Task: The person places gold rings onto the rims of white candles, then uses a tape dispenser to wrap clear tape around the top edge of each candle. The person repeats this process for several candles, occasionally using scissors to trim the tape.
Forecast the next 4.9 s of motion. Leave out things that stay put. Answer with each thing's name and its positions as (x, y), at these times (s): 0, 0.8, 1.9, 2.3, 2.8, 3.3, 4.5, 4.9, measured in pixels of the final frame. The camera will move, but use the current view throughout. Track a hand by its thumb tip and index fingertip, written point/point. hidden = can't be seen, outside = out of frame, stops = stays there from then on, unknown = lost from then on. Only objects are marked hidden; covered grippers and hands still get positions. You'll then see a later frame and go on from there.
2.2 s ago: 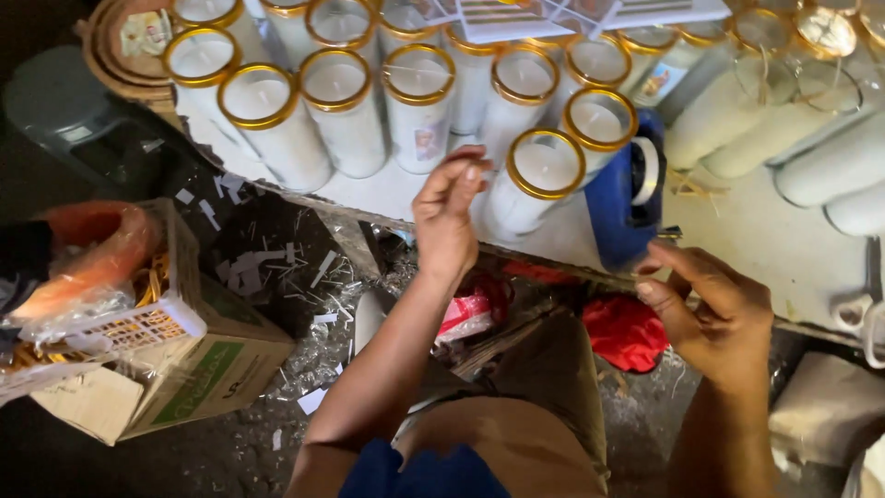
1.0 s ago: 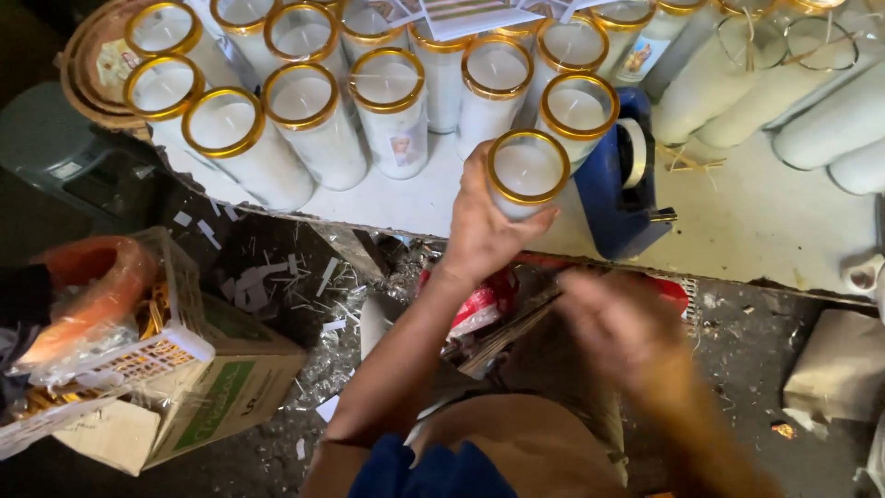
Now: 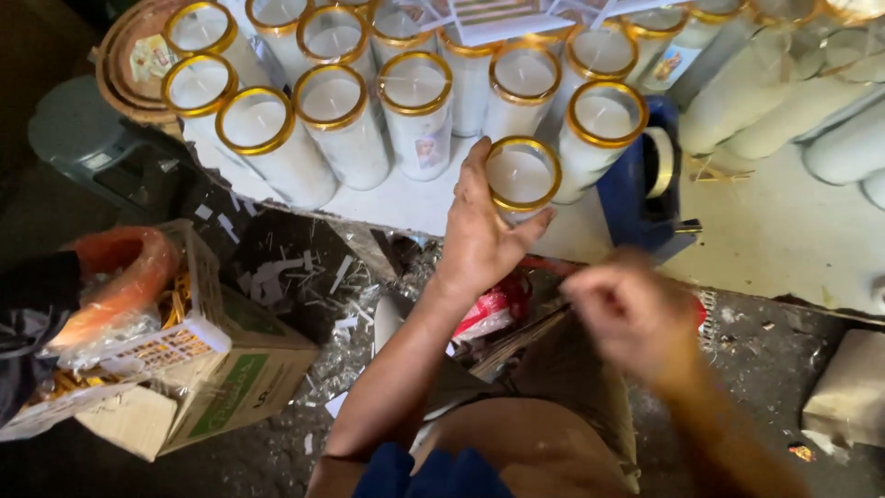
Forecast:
white glass candle with gold rim: (520, 184) (524, 186) (537, 195) (543, 195) (540, 188) (510, 195) (435, 243) (440, 239)
gold ring: outside outside outside outside outside (649, 207) (479, 192) (536, 173)
left hand: (549, 215)/(485, 135) (551, 222)/(489, 137) (549, 240)/(500, 138) (576, 237)/(514, 145) (562, 236)/(538, 140) (514, 228)/(525, 140) (442, 293)/(382, 248) (445, 291)/(382, 252)
right hand: (574, 293)/(569, 273) (543, 257)/(545, 262) (606, 208)/(602, 192) outside (609, 13)/(605, 2) (631, 251)/(634, 229) (515, 241)/(484, 223) (536, 206)/(516, 201)

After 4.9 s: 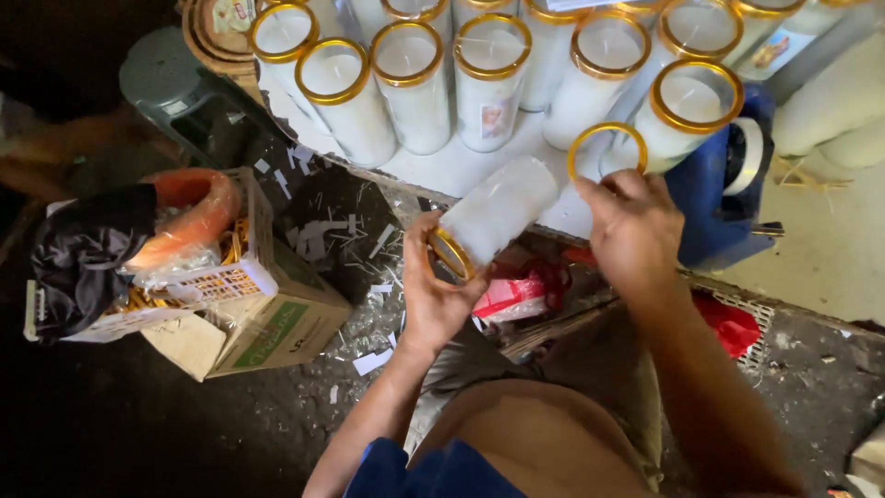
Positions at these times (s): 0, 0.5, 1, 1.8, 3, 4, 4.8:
white glass candle with gold rim: (495, 214) (494, 219) (508, 237) (553, 134) (551, 123) stops
gold ring: (607, 156) (507, 226) (602, 192) (853, 227) (836, 252) stops
white glass candle: outside outside outside outside outside (712, 204) (672, 190)
thin wooden wick stick: hidden hidden hidden hidden hidden (723, 182) (683, 175)
left hand: (492, 267)/(436, 220) (486, 271)/(434, 220) (493, 289)/(472, 239) (572, 172)/(508, 110) (590, 213)/(559, 172) (640, 165)/(625, 167) (651, 247)/(645, 175)
right hand: (600, 192)/(579, 184) (501, 271)/(489, 258) (601, 241)/(571, 223) (809, 246)/(827, 225) outside (707, 236)/(725, 233) outside

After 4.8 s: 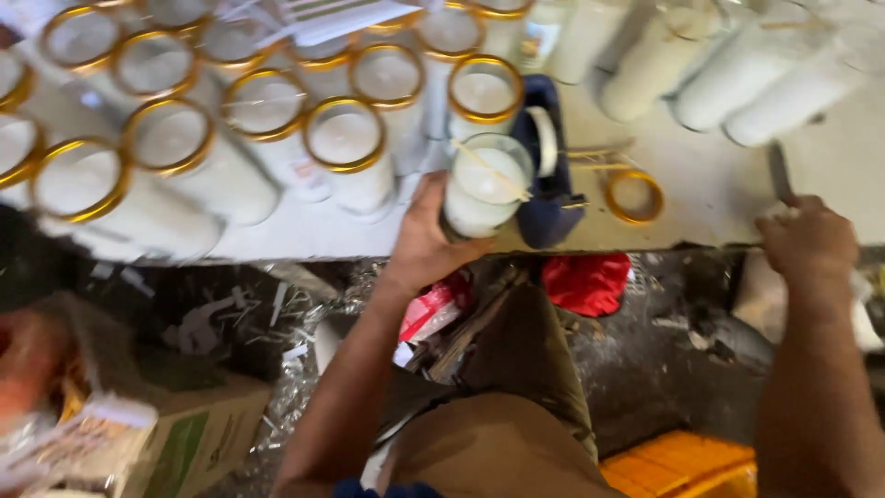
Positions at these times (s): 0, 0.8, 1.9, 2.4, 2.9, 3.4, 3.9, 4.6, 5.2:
gold ring: (633, 196) (633, 196) (633, 196) (633, 196) (633, 196) (643, 188) (483, 166) (471, 169) (470, 170)
white glass candle: (485, 187) (480, 183) (481, 185) (482, 184) (476, 187) (476, 184) (469, 182) (464, 186) (464, 188)
scissors with pale handles: (784, 194) (750, 213) (575, 207) (581, 202) (698, 185) stops
left hand: (490, 242)/(461, 178) (490, 245)/(450, 167) (484, 245)/(449, 170) (486, 245)/(447, 172) (486, 245)/(446, 169) (490, 240)/(447, 167) (500, 219)/(436, 124) (495, 225)/(445, 129) (478, 215)/(440, 135)
right hand: (765, 220)/(791, 204) (752, 249)/(759, 212) (618, 253)/(587, 219) (626, 250)/(597, 216) (723, 208)/(709, 210) (632, 220)/(636, 202) (504, 191)/(494, 192) (485, 202)/(477, 173) (486, 201)/(495, 136)

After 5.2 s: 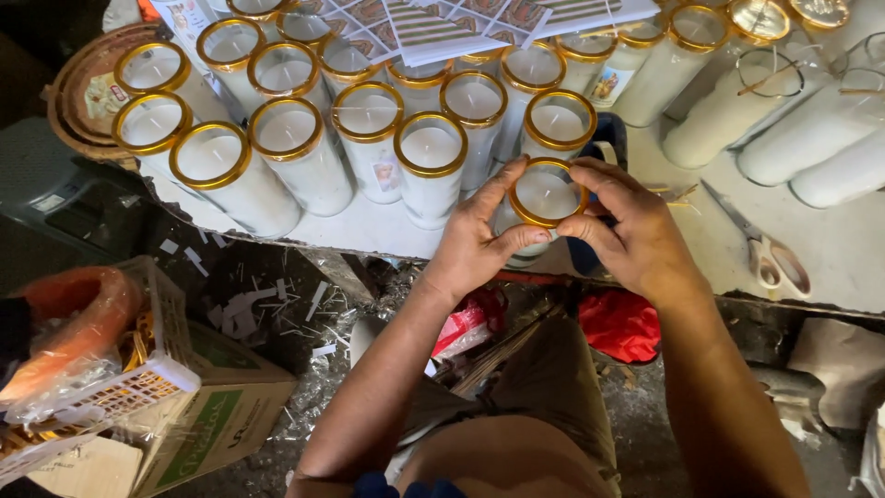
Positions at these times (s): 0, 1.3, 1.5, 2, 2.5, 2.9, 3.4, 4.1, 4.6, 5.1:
left hand: (547, 235)/(523, 159) (541, 229)/(521, 158) (542, 230)/(520, 152) (635, 323)/(638, 304) (652, 292)/(667, 298) (627, 308)/(623, 294) (602, 321)/(594, 282) (611, 321)/(610, 290) (490, 231)/(490, 231) (502, 185)/(504, 186)
right hand: (558, 223)/(573, 165) (557, 224)/(586, 179) (569, 229)/(593, 180) (628, 209)/(650, 184) (724, 417)/(727, 394) (623, 248)/(623, 234) (633, 252)/(631, 234) (629, 291)/(632, 250) (659, 328)/(673, 284) (668, 291)/(679, 262)

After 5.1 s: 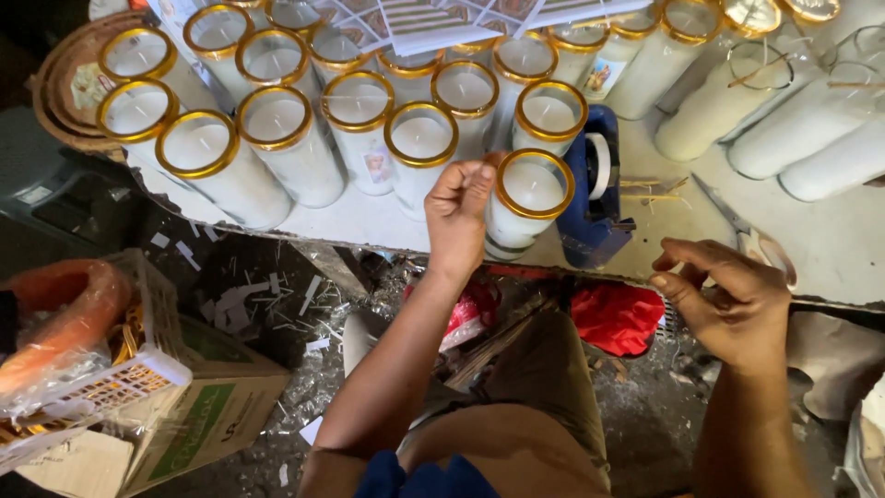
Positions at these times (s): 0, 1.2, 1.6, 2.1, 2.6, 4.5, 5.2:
gold ring: (534, 183) (534, 187) (530, 183) (526, 200) (524, 205) (481, 234) (409, 287)
white glass candle: (524, 202) (524, 203) (521, 199) (519, 212) (517, 214) (497, 233) (449, 247)
scissors with pale handles: (747, 232) (747, 232) (747, 232) (747, 232) (747, 232) (714, 326) (520, 279)
left hand: (490, 172)/(492, 174) (550, 224)/(533, 151) (549, 264)/(506, 152) (546, 247)/(513, 158) (544, 249)/(526, 155) (497, 267)/(505, 171) (460, 298)/(398, 248)
right hand: (653, 278)/(665, 249) (628, 190)/(639, 159) (578, 223)/(567, 180) (585, 214)/(587, 209) (542, 250)/(543, 216) (705, 302)/(703, 284) (483, 329)/(481, 307)

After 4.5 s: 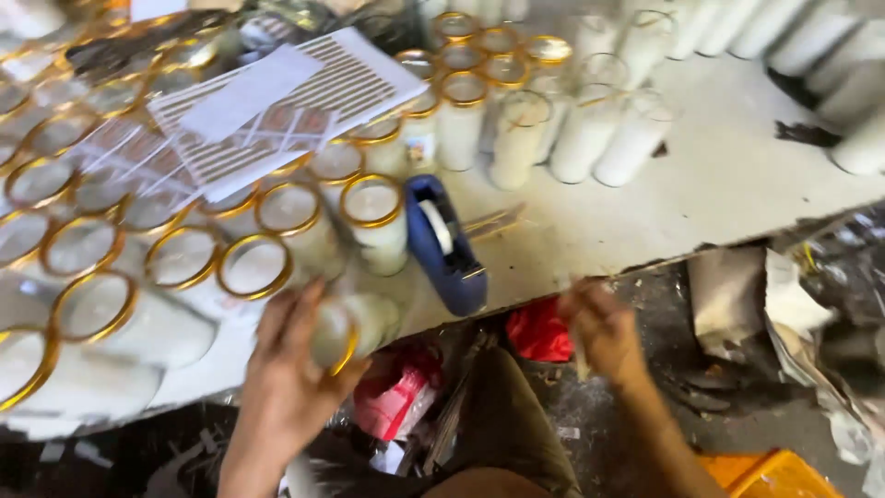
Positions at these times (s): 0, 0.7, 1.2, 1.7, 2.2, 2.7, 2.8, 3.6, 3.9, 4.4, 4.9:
gold ring: (333, 339) (295, 411) (293, 400) (299, 406) (326, 422) (301, 417) (302, 416) (313, 420) (326, 431) (316, 424) (269, 449)
white glass candle: (357, 326) (323, 355) (328, 345) (335, 348) (354, 364) (338, 362) (338, 357) (347, 360) (355, 367) (346, 360) (328, 393)
scissors with pale handles: (578, 325) (389, 362) (367, 375) (414, 316) (402, 343) (391, 367) (378, 386) (384, 377) (387, 373) (426, 345) (404, 343)
left hand: (362, 361)/(327, 279) (350, 399)/(271, 377) (355, 396)/(283, 377) (357, 397)/(286, 379) (366, 405)/(298, 377) (350, 402)/(279, 380) (351, 403)/(280, 383) (359, 411)/(294, 391) (364, 407)/(302, 385) (361, 416)/(293, 398) (299, 452)/(279, 411)
right hand: (569, 304)/(563, 288) (384, 418)/(379, 395) (389, 375)/(383, 363) (411, 316)/(409, 321) (392, 380)/(393, 365) (416, 379)/(408, 368) (393, 379)/(403, 380) (380, 397)/(394, 396) (401, 368)/(405, 377) (408, 364)/(409, 364) (407, 340)/(420, 362)

